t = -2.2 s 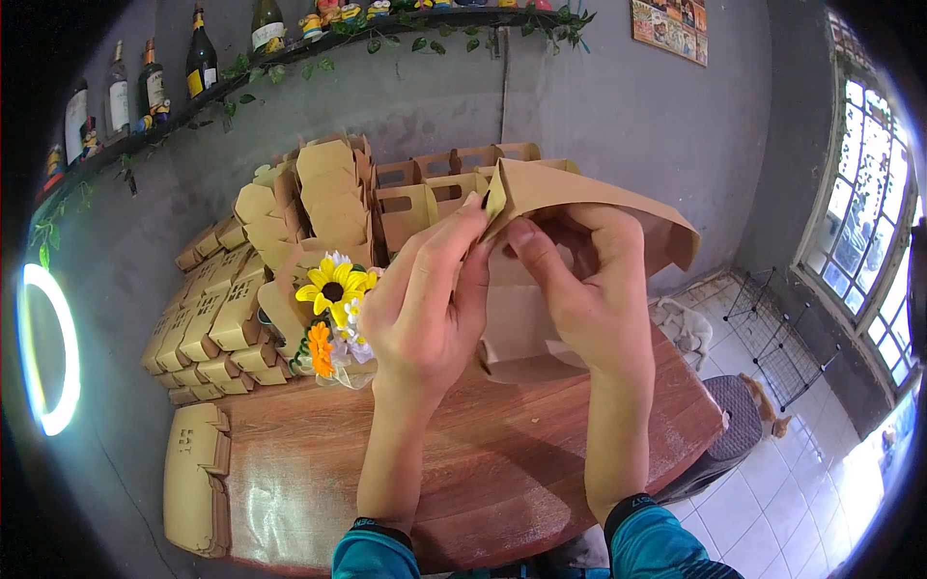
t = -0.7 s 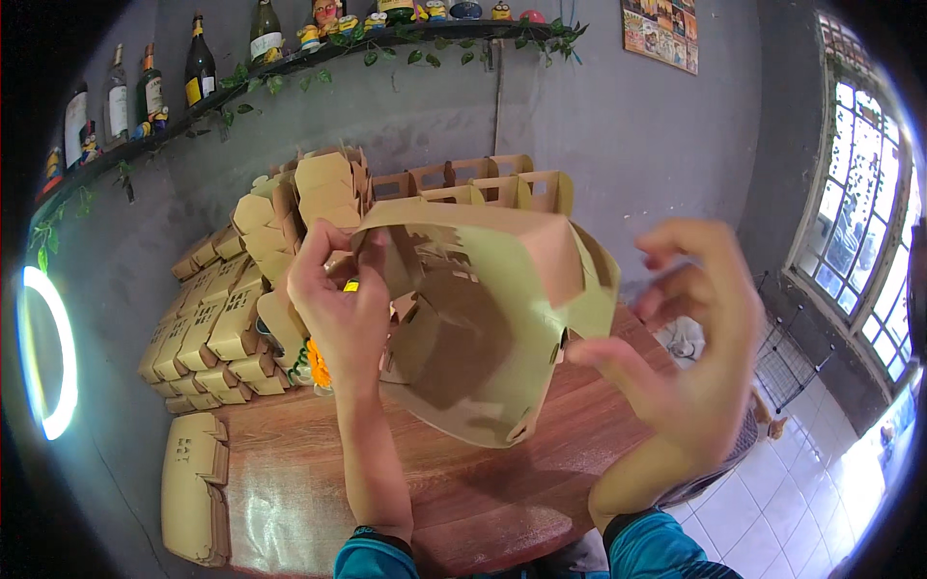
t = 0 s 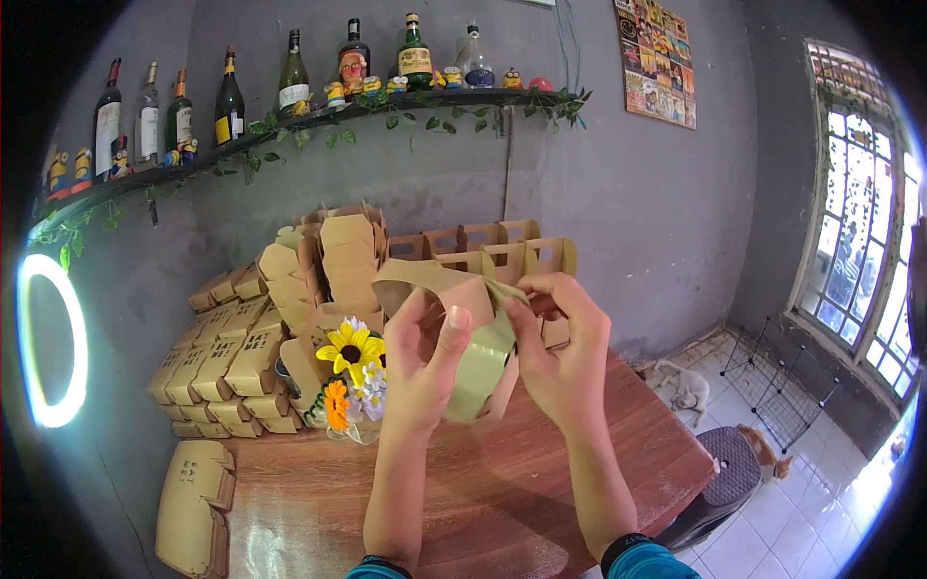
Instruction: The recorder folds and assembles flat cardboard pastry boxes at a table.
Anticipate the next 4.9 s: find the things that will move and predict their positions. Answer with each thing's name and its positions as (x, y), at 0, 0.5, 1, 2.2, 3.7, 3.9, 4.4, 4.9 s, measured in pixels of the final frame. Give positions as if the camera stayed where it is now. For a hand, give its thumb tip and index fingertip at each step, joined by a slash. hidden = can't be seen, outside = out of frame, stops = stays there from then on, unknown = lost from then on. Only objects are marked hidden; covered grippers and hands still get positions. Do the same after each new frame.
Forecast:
brown cardboard pastry box: (466, 333) (457, 286) (444, 301) (372, 335) (455, 286) (455, 293) (466, 306) (490, 344)
left hand: (473, 300)/(472, 294) (477, 312)/(465, 319) (489, 336)/(471, 327) (434, 348)/(418, 335) (444, 320)/(430, 285) (434, 319)/(424, 290) (446, 319)/(419, 298) (466, 336)/(463, 275)
right hand: (510, 300)/(517, 290) (516, 312)/(521, 303) (505, 325)/(518, 312) (472, 365)/(487, 344) (488, 335)/(493, 271) (490, 342)/(503, 270) (520, 332)/(529, 246) (499, 345)/(513, 277)

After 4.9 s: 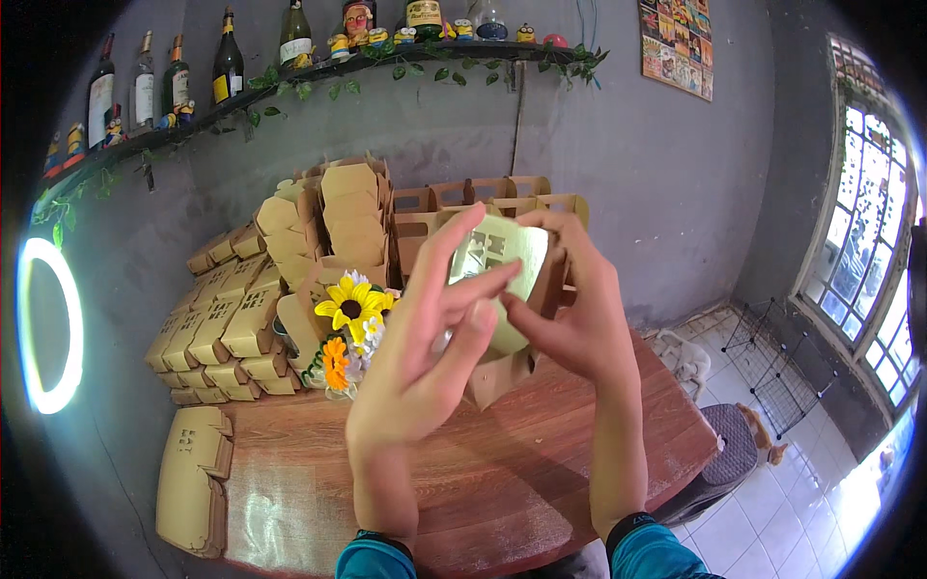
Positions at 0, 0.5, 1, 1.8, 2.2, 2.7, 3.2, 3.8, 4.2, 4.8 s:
brown cardboard pastry box: (504, 297) (514, 302) (532, 340) (542, 319) (535, 344) (552, 300) (532, 272) (563, 260) (548, 264) (570, 245)
left hand: (481, 285)/(476, 221) (428, 307)/(408, 224) (430, 347)/(447, 266) (433, 352)/(467, 271) (456, 264)/(467, 252) (296, 358)/(443, 231) (375, 347)/(392, 248) (455, 344)/(374, 183) (421, 388)/(397, 203) (428, 352)/(393, 185)
right hand: (512, 299)/(530, 226) (593, 272)/(590, 199) (625, 279)/(609, 233) (663, 269)/(624, 209) (614, 465)/(629, 212) (607, 433)/(632, 285) (610, 420)/(653, 269) (636, 399)/(696, 201) (645, 342)/(650, 225) (678, 331)/(680, 191)

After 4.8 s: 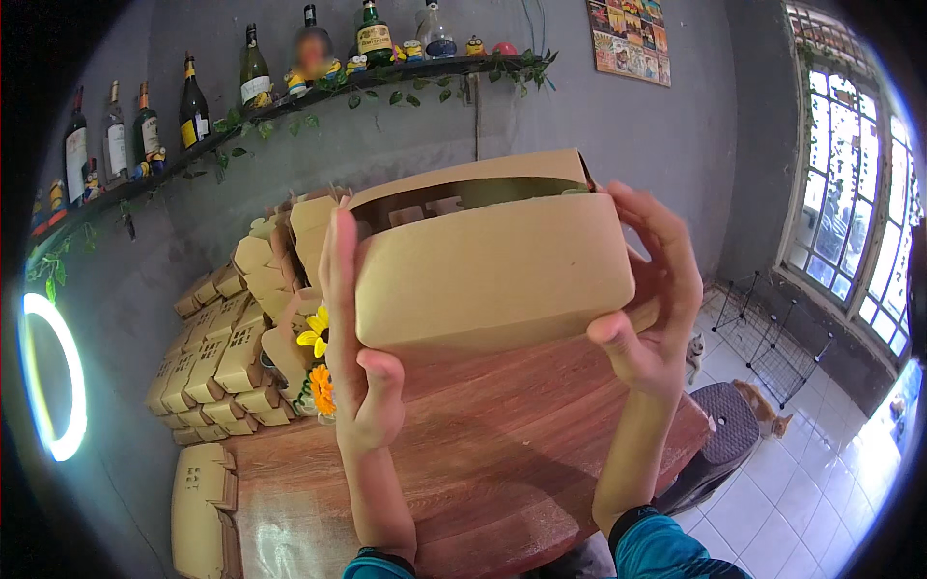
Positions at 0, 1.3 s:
left hand: (372, 369)/(341, 224) (398, 373)/(374, 268)
right hand: (602, 327)/(603, 190) (579, 273)/(587, 219)

